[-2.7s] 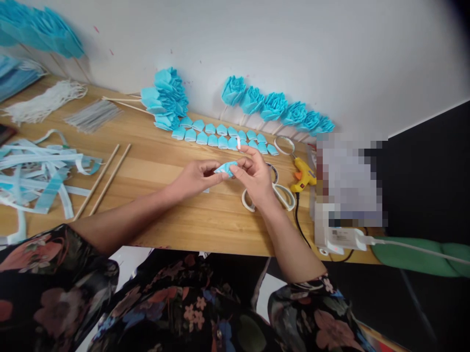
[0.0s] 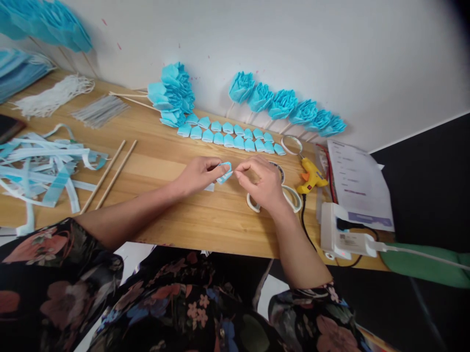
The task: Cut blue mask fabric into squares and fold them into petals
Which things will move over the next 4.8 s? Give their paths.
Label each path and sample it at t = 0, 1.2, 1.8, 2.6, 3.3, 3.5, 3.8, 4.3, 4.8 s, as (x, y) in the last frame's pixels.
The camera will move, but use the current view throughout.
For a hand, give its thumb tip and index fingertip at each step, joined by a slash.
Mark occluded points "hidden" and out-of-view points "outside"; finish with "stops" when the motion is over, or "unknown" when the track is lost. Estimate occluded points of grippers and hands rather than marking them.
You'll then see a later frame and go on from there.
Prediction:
folded blue fabric petal: (225, 173) (223, 181) (226, 169) (228, 170) (232, 165) (234, 167) (229, 170) (226, 182) (226, 177)
left hand: (232, 167)/(217, 179) (235, 171)/(217, 183) (230, 181)/(226, 182) (233, 176)/(223, 179) (230, 170)/(221, 178) (233, 172)/(223, 178) (232, 175)/(224, 177) (232, 177)/(226, 178) (230, 167)/(222, 171)
right hand: (238, 171)/(237, 177) (233, 178)/(233, 180) (235, 174)/(236, 171) (241, 168)/(237, 153) (238, 166)/(237, 149) (235, 170)/(234, 150) (231, 175)/(229, 151) (227, 182)/(224, 150) (231, 174)/(229, 148)

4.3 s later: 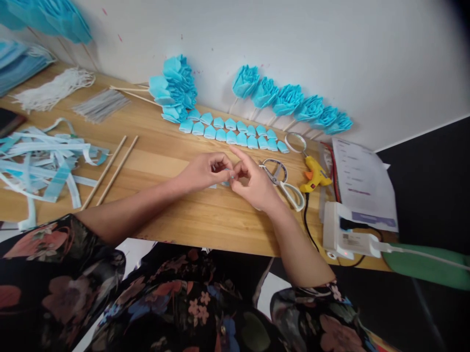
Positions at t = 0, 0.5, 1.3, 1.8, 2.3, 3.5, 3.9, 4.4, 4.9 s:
folded blue fabric petal: (228, 180) (229, 174) (234, 165) (233, 168) (236, 165) (235, 169) (236, 167) (235, 168) (231, 170)
left hand: (235, 174)/(228, 176) (233, 164)/(224, 168) (232, 170)/(222, 174) (232, 166)/(223, 172) (235, 173)/(225, 175) (235, 172)/(224, 177) (235, 171)/(222, 177) (232, 166)/(223, 174) (232, 172)/(225, 174)
right hand: (229, 180)/(227, 146) (233, 172)/(232, 145) (241, 162)/(238, 144) (234, 172)/(230, 151) (241, 163)/(239, 147) (235, 170)/(231, 154) (240, 164)/(232, 153) (237, 167)/(232, 153) (235, 168)/(230, 153)

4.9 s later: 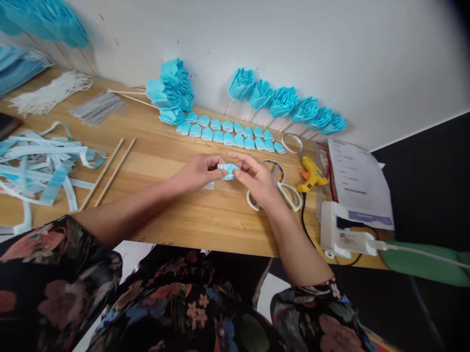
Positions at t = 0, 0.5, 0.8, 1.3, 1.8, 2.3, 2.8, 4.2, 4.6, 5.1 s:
left hand: (229, 173)/(222, 175) (228, 166)/(219, 171) (231, 171)/(221, 174) (227, 172)/(219, 175) (229, 167)/(221, 173) (226, 162)/(219, 171) (230, 166)/(221, 172) (233, 181)/(221, 184) stops
right hand: (232, 169)/(227, 155) (233, 167)/(235, 173) (230, 171)/(237, 177) (233, 170)/(236, 178) (232, 167)/(234, 173) (236, 166)/(234, 171) (237, 165)/(231, 168) (230, 169)/(232, 178) (228, 168)/(235, 174) (232, 165)/(235, 178)

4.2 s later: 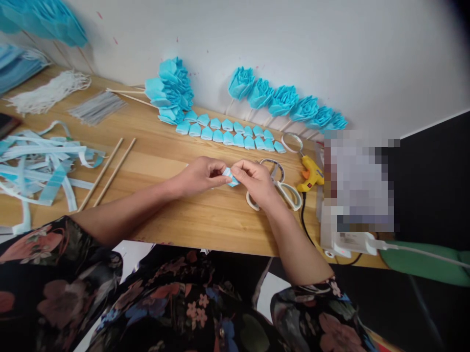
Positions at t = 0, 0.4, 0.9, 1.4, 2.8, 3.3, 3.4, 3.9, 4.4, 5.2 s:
folded blue fabric petal: (231, 177) (232, 176) (233, 178) (230, 175) (227, 160) (229, 168) (229, 169) (229, 171) (229, 164) (236, 162)
left hand: (232, 180)/(220, 183) (233, 177)/(224, 181) (232, 179)/(226, 182) (233, 177)/(223, 181) (226, 164)/(217, 171) (230, 165)/(223, 170) (230, 166)/(223, 171) (231, 167)/(223, 173) (227, 159)/(218, 166) (227, 156)/(222, 159)
right hand: (230, 168)/(231, 177) (227, 167)/(234, 174) (231, 165)/(235, 178) (229, 167)/(232, 175) (237, 162)/(231, 158) (231, 169)/(227, 158) (230, 169)/(227, 158) (230, 170)/(226, 159) (240, 162)/(234, 152) (238, 163)/(239, 159)

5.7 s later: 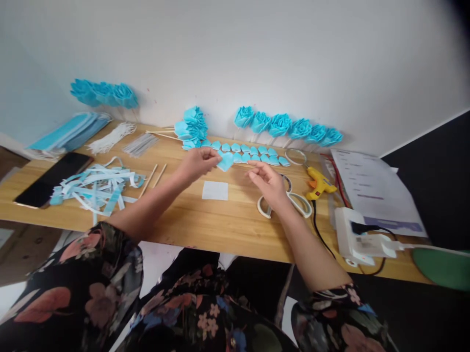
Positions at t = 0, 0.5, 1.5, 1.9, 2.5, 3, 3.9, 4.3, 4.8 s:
folded blue fabric petal: (225, 161) (194, 171) (196, 162) stops
white mask fabric rectangle: (215, 191) (215, 191) (215, 191) (213, 192) (224, 177) (237, 175) (228, 167) stops
left hand: (220, 161)/(216, 165) (189, 166)/(187, 170) (194, 167)/(196, 160) (214, 178)/(216, 178) (223, 169)/(229, 179) (239, 176)/(241, 177) (236, 173)/(236, 175) (235, 175)/(237, 178) (234, 175)/(234, 170)
right hand: (248, 173)/(246, 164) (249, 174)/(245, 167) (243, 180)/(237, 174) (225, 197)/(225, 199) (237, 181)/(236, 183) (238, 166)/(240, 169) (240, 175)/(240, 175) (241, 173)/(241, 174) (242, 173)/(241, 165)

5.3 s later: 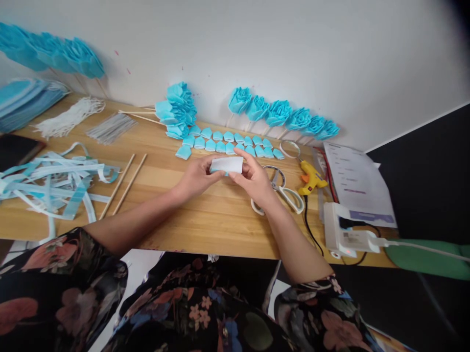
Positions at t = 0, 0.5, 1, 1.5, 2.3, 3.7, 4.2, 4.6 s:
left hand: (227, 173)/(231, 161) (229, 171)/(231, 152) (228, 166)/(230, 173) (227, 163)/(229, 168) (224, 165)/(224, 173) (224, 161)/(224, 159) (229, 165)/(230, 163) (224, 162)/(227, 157)
right hand: (229, 172)/(232, 148) (231, 170)/(229, 160) (230, 169)/(230, 164) (231, 169)/(230, 163) (236, 174)/(221, 168) (239, 173)/(225, 162) (229, 172)/(228, 172) (228, 175)/(226, 176)

